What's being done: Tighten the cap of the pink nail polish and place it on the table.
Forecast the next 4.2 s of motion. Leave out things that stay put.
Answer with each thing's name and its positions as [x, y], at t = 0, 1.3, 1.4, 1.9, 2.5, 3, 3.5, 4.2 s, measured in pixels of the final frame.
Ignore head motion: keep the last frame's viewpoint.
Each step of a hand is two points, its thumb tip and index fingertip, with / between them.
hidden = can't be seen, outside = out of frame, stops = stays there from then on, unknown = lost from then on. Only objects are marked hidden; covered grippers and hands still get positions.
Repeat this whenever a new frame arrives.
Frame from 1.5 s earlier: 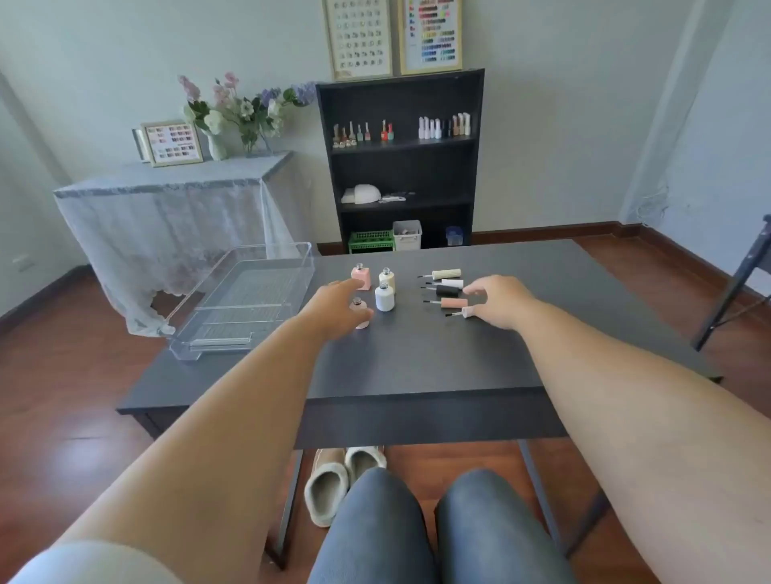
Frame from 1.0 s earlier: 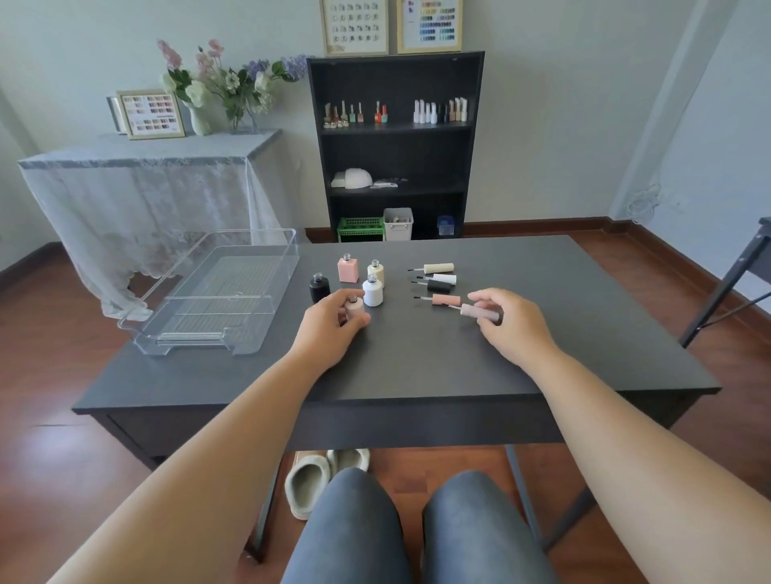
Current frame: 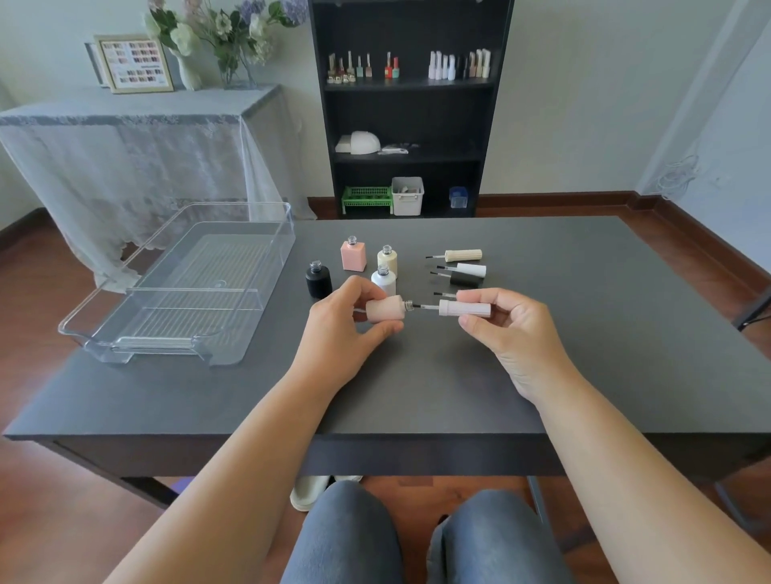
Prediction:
pale pink round nail polish bottle: [385, 309] [390, 329] [390, 329] [388, 325] [390, 327] [387, 324] [389, 325] [447, 313]
pale pink ribbed brush cap: [465, 309] [435, 328] [436, 328] [437, 323] [433, 324] [435, 322] [430, 311] [471, 274]
left hand: [399, 326]/[383, 302] [402, 334]/[406, 319] [404, 343]/[403, 315] [401, 343]/[398, 309] [402, 345]/[399, 314] [400, 339]/[397, 309] [402, 341]/[403, 303] [403, 310]/[398, 284]
right hand: [459, 319]/[458, 297] [441, 330]/[431, 316] [438, 329]/[426, 316] [443, 329]/[437, 316] [439, 314]/[435, 313] [437, 327]/[433, 317] [434, 314]/[428, 295] [467, 258]/[464, 252]

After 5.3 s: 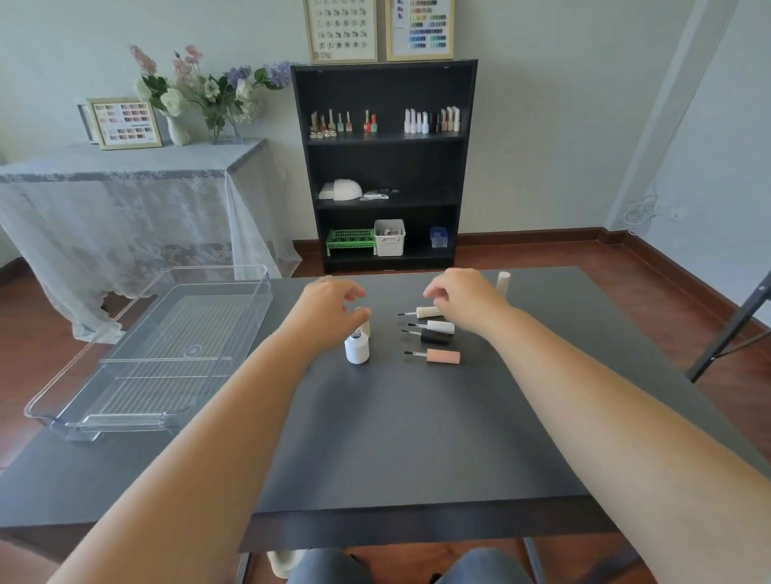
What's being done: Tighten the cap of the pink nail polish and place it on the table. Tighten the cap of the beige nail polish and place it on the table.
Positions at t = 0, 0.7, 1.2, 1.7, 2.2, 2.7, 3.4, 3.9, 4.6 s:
beige nail polish bottle: [364, 325] [363, 272] [364, 381] [371, 386] [377, 389] [383, 394] [384, 402] stops
beige brush cap: [429, 312] [430, 259] [460, 360] [445, 373] [425, 385] [427, 390] [427, 402] stops
left hand: [366, 306]/[363, 292] [372, 271]/[372, 254] [380, 388]/[366, 361] [384, 397]/[384, 370] [389, 403]/[389, 373] [394, 401]/[397, 375] [399, 416]/[398, 381] stops
right hand: [444, 292]/[425, 291] [430, 255]/[419, 257] [459, 356]/[453, 344] [441, 364]/[435, 360] [421, 384]/[416, 371] [430, 398]/[421, 387] [420, 397]/[412, 386] [438, 383]/[430, 382] [436, 405]/[431, 396]

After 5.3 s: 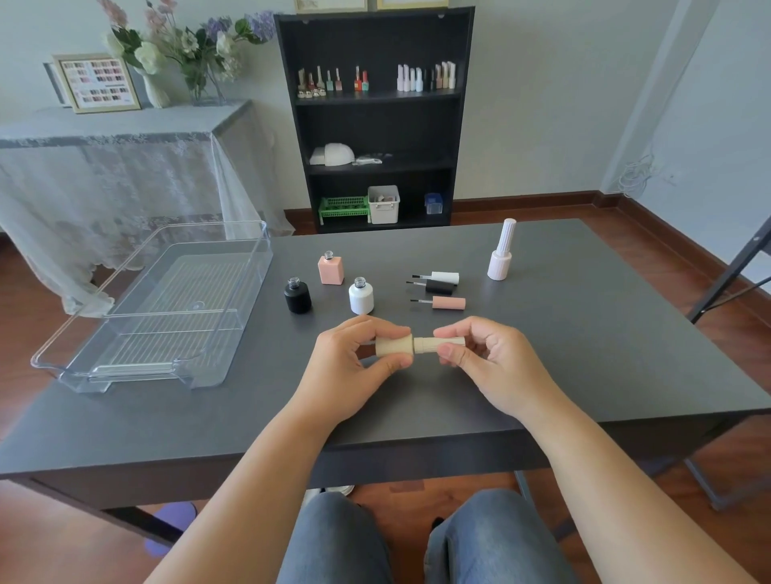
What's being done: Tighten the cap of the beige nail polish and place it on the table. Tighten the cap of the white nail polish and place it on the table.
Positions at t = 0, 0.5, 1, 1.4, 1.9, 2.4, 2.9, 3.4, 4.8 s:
beige nail polish bottle: [394, 347] [393, 317] [444, 239] [443, 250] stops
beige brush cap: [438, 344] [433, 297] [445, 213] [450, 222] stops
white nail polish bottle: [361, 297] [361, 297] [362, 296] [358, 295] [358, 295] [358, 294] [362, 298] [366, 301] [386, 303]
white brush cap: [445, 277] [445, 277] [445, 277] [445, 277] [445, 274] [447, 276] [431, 268] [422, 286] [420, 295]
left hand: [407, 356]/[406, 331] [409, 326]/[401, 303] [374, 301]/[352, 275] [369, 299]/[358, 280] [371, 299]/[359, 280] [371, 298]/[359, 278] [376, 308]/[371, 281] [376, 314]/[376, 279] [398, 315]/[395, 286]
right hand: [438, 345]/[434, 338] [433, 296]/[427, 285] [438, 208]/[435, 203] [447, 227]/[455, 202] [471, 276]/[456, 274] [459, 279]/[457, 281] [433, 283]/[437, 265] [429, 297]/[426, 276] [427, 298]/[425, 285]

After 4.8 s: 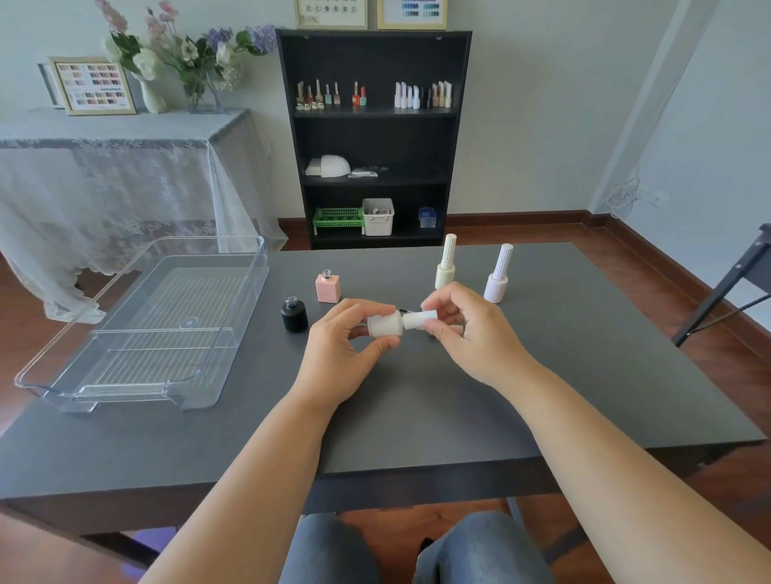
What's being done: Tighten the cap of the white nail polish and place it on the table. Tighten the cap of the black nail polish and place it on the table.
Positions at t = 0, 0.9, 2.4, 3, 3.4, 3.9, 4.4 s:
white nail polish bottle: [384, 325] [387, 325] [406, 269] [405, 281] stops
white brush cap: [419, 319] [420, 320] [428, 257] [407, 259] stops
black nail polish bottle: [294, 315] [294, 315] [294, 315] [293, 315] [301, 316] [350, 315] [354, 322]
left hand: [396, 339]/[393, 309] [396, 339]/[394, 310] [372, 322]/[355, 288] [311, 321]/[274, 286] [309, 322]/[289, 296] [361, 328]/[352, 300] [360, 336]/[356, 306]
right hand: [425, 322]/[424, 310] [426, 332]/[416, 318] [431, 254]/[417, 248] [425, 258]/[404, 252] [426, 260]/[387, 239] [433, 313]/[433, 302] [429, 321]/[427, 305]

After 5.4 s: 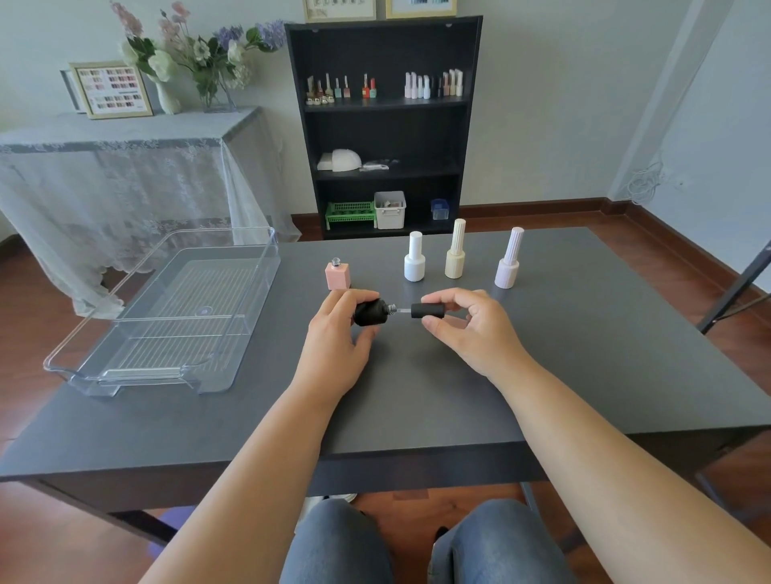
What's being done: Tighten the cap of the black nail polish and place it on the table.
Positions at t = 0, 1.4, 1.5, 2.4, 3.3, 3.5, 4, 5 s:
black nail polish bottle: [371, 313] [384, 315] [386, 317] [387, 318] [388, 319] [389, 319] [391, 322] [388, 279]
black brush cap: [428, 311] [420, 311] [420, 313] [422, 316] [424, 315] [421, 314] [425, 314] [387, 254]
left hand: [372, 327]/[376, 298] [387, 330]/[392, 299] [388, 330]/[393, 300] [388, 332]/[394, 301] [390, 332]/[395, 303] [391, 330]/[395, 305] [393, 332]/[394, 309] [396, 285]/[377, 256]
right hand: [425, 320]/[421, 299] [422, 324]/[424, 294] [426, 324]/[423, 303] [424, 326]/[422, 305] [418, 321]/[417, 301] [420, 310]/[417, 300] [419, 319]/[416, 300] [446, 321]/[450, 322]

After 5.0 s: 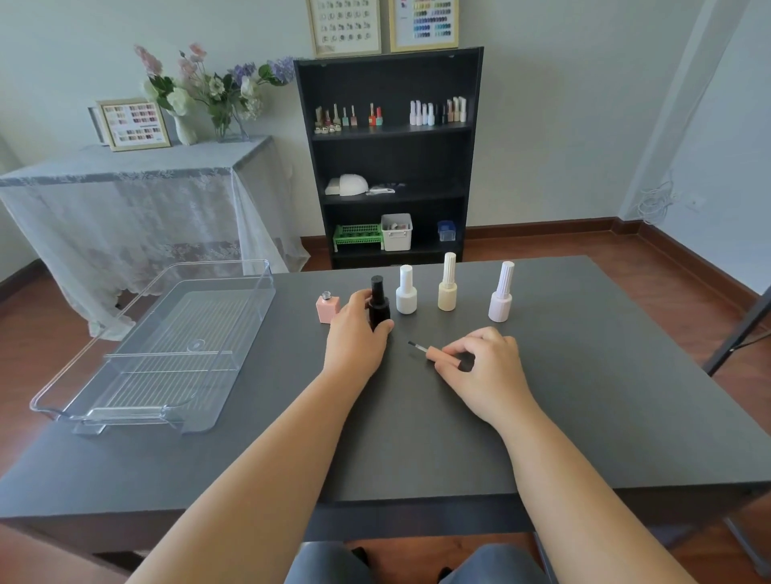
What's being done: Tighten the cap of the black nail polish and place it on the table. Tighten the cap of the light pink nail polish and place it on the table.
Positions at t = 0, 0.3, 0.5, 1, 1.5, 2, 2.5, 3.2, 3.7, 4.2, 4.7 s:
salmon pink square nail polish bottle: [328, 308] [328, 308] [329, 309] [355, 353] [362, 354] [367, 360] [378, 371] stops
salmon pink brush cap: [442, 358] [443, 355] [447, 351] [439, 343] [432, 350] [428, 354] [418, 363] [414, 362] [412, 364] [412, 360] [409, 357]
left hand: [387, 318]/[368, 289] [330, 299]/[301, 277] [342, 322]/[323, 294] [358, 362]/[363, 340] [363, 363]/[368, 340] [368, 368]/[375, 344] [382, 381]/[387, 354] [380, 374]/[385, 350] [381, 374]/[386, 350] [381, 373]/[384, 348] [383, 378]/[382, 358]
right hand: [435, 358]/[439, 358] [438, 357]/[439, 356] [444, 358]/[444, 350] [438, 347]/[436, 329] [431, 354]/[429, 337] [427, 358]/[423, 342] [421, 374]/[412, 353] [422, 370]/[415, 355] [419, 362]/[413, 352] [417, 359]/[413, 343] [407, 356]/[403, 351]

